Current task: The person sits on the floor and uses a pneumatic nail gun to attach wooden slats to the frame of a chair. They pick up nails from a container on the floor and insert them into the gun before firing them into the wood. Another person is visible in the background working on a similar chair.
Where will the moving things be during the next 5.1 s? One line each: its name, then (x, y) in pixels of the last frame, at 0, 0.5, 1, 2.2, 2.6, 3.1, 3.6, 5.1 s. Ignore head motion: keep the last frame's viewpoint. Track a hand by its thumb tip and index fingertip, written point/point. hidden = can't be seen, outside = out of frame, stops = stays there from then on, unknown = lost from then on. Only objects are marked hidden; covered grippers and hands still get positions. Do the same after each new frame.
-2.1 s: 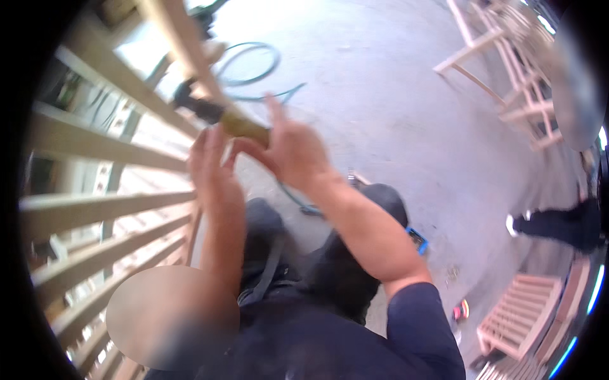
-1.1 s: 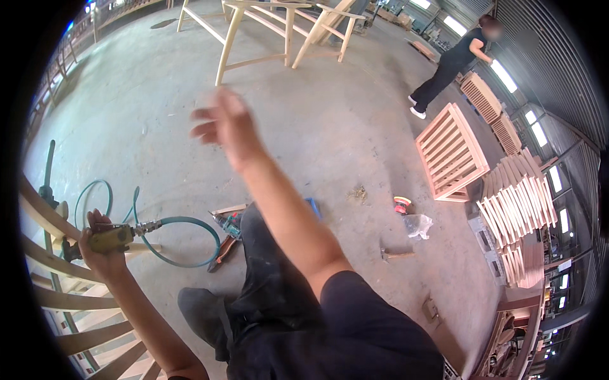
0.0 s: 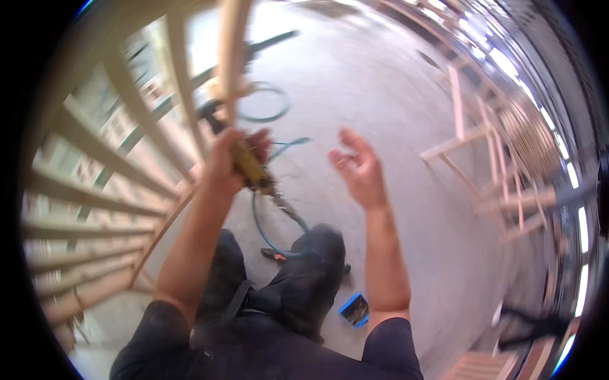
yellow pneumatic angle tool with air hose: (244, 157) (230, 156) stops
left hand: (238, 129)/(253, 132) (231, 130)/(236, 139) (235, 135)/(240, 135) (234, 136)/(244, 137) (234, 133)/(241, 134) stops
right hand: (327, 154)/(342, 130) (195, 53)/(192, 54) (201, 49)/(198, 54) (200, 50)/(200, 49) (201, 51)/(200, 49) (203, 50)/(200, 47) (203, 49)/(200, 47) (202, 43)/(205, 41)

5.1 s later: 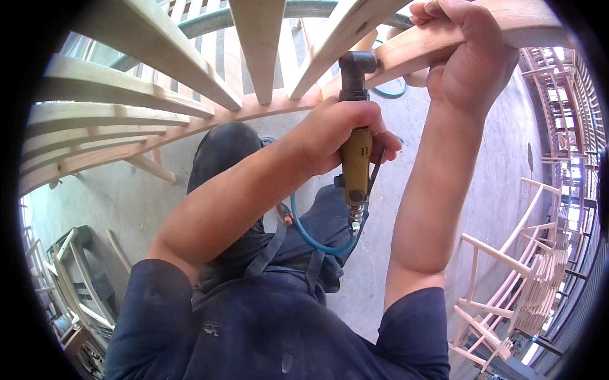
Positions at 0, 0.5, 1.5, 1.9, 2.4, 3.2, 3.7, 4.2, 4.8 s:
right hand: (470, 5)/(465, 3) (473, 8)/(466, 5) (477, 9)/(469, 3) (469, 8)/(462, 1) (465, 7)/(457, 5) (472, 9)/(460, 8) (474, 8)/(455, 13) (471, 7)/(456, 10) (465, 6)/outside

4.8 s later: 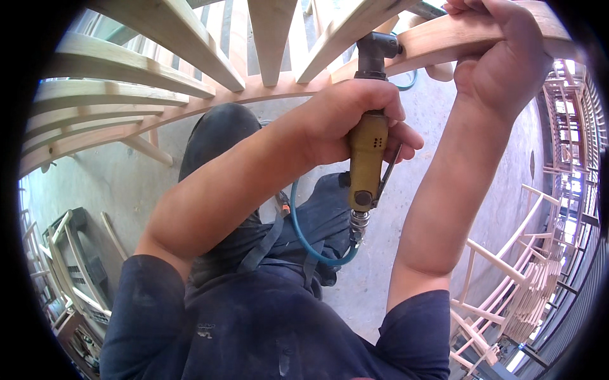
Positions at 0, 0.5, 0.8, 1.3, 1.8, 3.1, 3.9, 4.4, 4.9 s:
yellow pneumatic angle tool with air hose: (369, 126) (364, 126) (372, 127) (376, 130) (374, 130) (358, 127) (353, 124) (357, 123) (360, 120)
left hand: (395, 108)/(405, 122) (397, 108)/(404, 124) (398, 107)/(403, 122) (402, 105)/(411, 122) (402, 108)/(404, 123) (375, 101)/(374, 111) (376, 94)/(374, 108) (378, 92)/(373, 105) (383, 104)/(376, 110)
right hand: (505, 6)/outside (509, 6)/(497, 4) (513, 8)/(502, 7) (507, 6)/(498, 1) (506, 7)/(505, 3) outside outside outside (495, 5)/(492, 2)

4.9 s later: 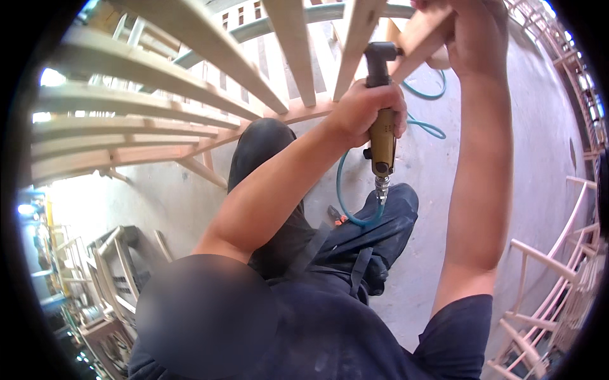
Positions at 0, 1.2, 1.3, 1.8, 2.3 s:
yellow pneumatic angle tool with air hose: (382, 120) (389, 130) (386, 128) (400, 131) (395, 125)
left hand: (398, 102)/(393, 109) (409, 102)/(406, 110) (406, 101)/(402, 110) (420, 100)/(420, 108) (415, 101)/(412, 108)

